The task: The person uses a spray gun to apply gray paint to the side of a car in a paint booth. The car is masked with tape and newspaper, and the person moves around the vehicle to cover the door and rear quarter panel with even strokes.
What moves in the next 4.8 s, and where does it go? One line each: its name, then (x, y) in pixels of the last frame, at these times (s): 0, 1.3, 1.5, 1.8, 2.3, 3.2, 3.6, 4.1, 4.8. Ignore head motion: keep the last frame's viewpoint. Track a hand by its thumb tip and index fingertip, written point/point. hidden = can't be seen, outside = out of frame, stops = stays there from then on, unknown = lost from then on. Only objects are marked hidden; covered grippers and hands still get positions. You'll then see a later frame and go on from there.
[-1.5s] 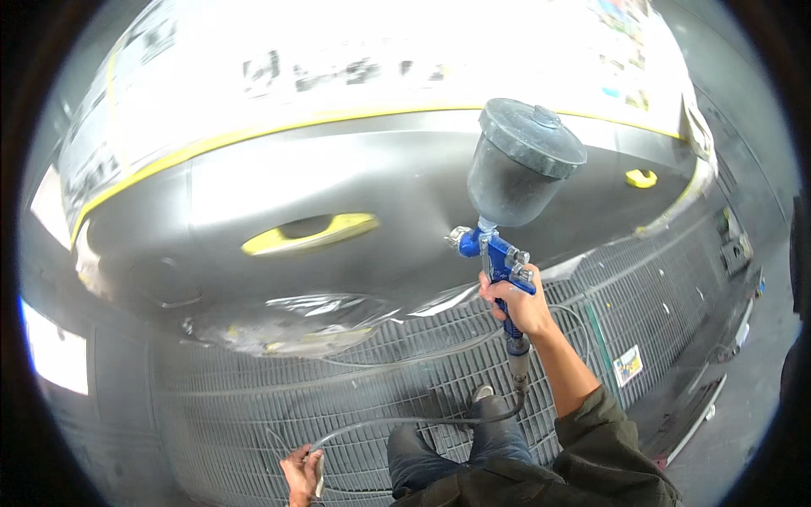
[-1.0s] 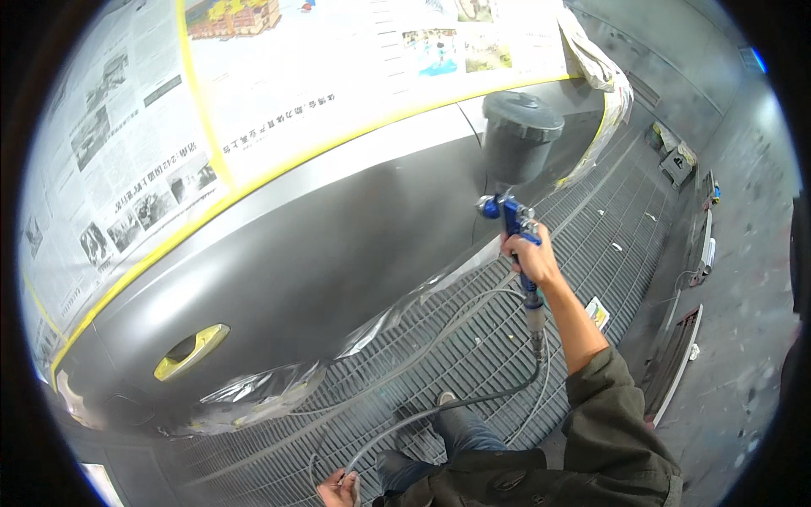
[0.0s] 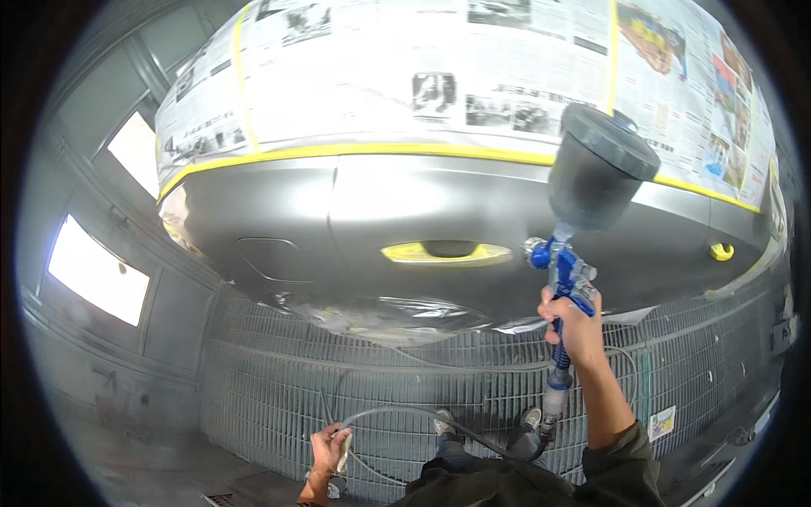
blue spray gun with gray cup: (568, 238) (683, 211) (723, 225) (747, 239) (752, 275) (758, 335) (773, 343) (737, 323) (669, 334)
gray air hose: (431, 416) (565, 406) (616, 399) (652, 391) (639, 393) (673, 412) (699, 401) (684, 360) (640, 370)
small white cloth: (343, 454) hidden hidden hidden hidden hidden hidden (628, 409) hidden
left hand: (348, 432)/(347, 431) (421, 436)/(418, 435) (467, 444)/(466, 439) (507, 448)/(505, 443) (491, 458)/(487, 460) (554, 465)/(548, 463) (601, 453)/(594, 454) (630, 395)/(624, 393) (603, 385)/(599, 381)
right hand: (550, 305)/(551, 299) (676, 261)/(674, 258) (717, 267)/(714, 263) (739, 269)/(736, 269) (738, 300)/(737, 288) (747, 351)/(745, 337) (763, 353)/(759, 344) (728, 333)/(725, 325) (661, 350)/(663, 344)

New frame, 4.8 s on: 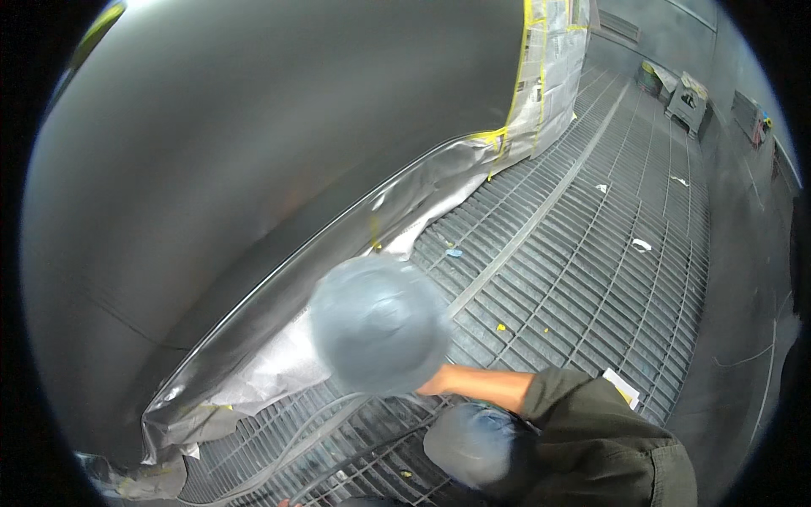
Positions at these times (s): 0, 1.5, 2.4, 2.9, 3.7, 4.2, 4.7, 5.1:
blue spray gun with gray cup: (379, 324) (324, 316) (540, 149) (328, 280) (501, 143) (545, 98) (213, 248) (110, 276)
gray air hose: (367, 450) (326, 467) (434, 325) (331, 464) (440, 373) (439, 357) (316, 495) (323, 496)
small white cloth: hidden outside outside outside (337, 505) (352, 482) outside outside
left hand: outside/(286, 503) outside (370, 440)/(361, 439) outside/(293, 506) (345, 474)/(335, 468) (346, 470)/(336, 464) outside outside
right hand: (383, 379)/(373, 365) (329, 373)/(320, 367) (523, 189)/(531, 165) (349, 364)/(342, 362) (496, 203)/(490, 200) (539, 151)/(533, 149) (266, 353)/(238, 296) (179, 372)/(170, 356)

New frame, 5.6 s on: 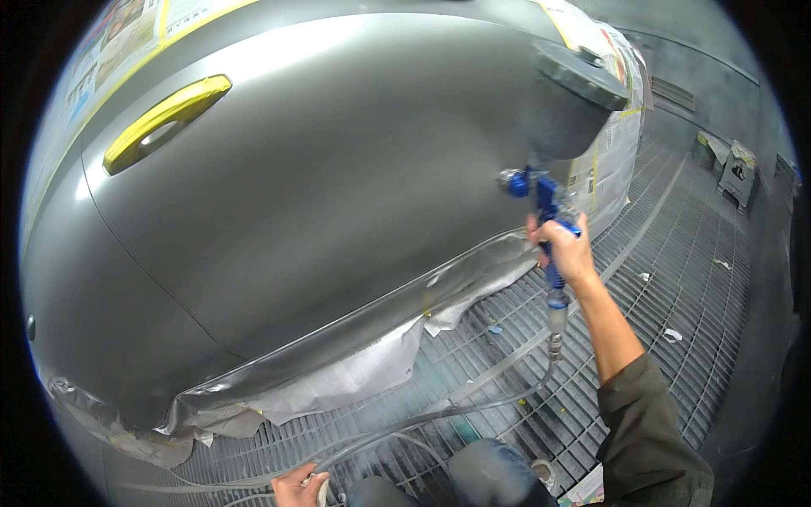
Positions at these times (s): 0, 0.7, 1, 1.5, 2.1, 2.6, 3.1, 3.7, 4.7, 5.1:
blue spray gun with gray cup: (549, 167) (331, 194) (127, 269) (189, 177) (575, 65) (101, 178) (119, 136) outside (97, 58) outside
gray air hose: (437, 414) (261, 453) (204, 471) (232, 455) (290, 381) (140, 456) (132, 457) (98, 297) hidden hidden
small white cloth: (322, 492) (223, 502) (187, 506) (197, 495) (219, 493) outside outside hidden hidden hidden
left hand: (321, 477)/(313, 467) (225, 476)/(217, 467) (185, 481)/(179, 473) (195, 469)/(190, 460) (228, 465)/(221, 453) (145, 486)/(138, 476) (132, 489)/(135, 484) (102, 449)/(102, 442) unknown
right hand: (540, 228)/(533, 225) (326, 302)/(323, 293) (145, 365)/(137, 299) (198, 275)/(205, 272) (554, 135)/(554, 134) (92, 287)/(102, 206) (86, 214)/(118, 168) outside unknown

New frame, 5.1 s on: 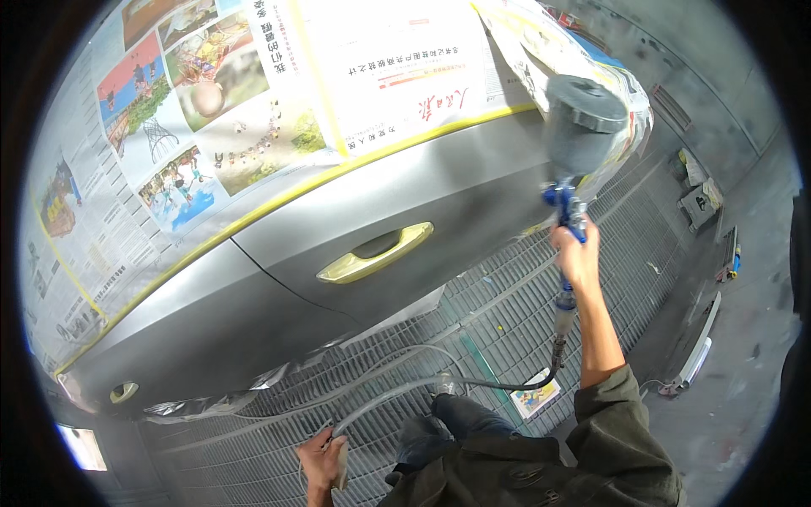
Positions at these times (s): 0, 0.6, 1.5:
blue spray gun with gray cup: (570, 180) (241, 274) (514, 139)
gray air hose: (444, 379) (311, 431) (421, 371)
small white cloth: (341, 464) (267, 485) (326, 459)
left hand: (342, 440)/(333, 436) (253, 458)/(256, 459) (326, 435)/(322, 432)
right hand: (557, 231)/(557, 216) (291, 355)/(271, 289) (511, 201)/(507, 199)

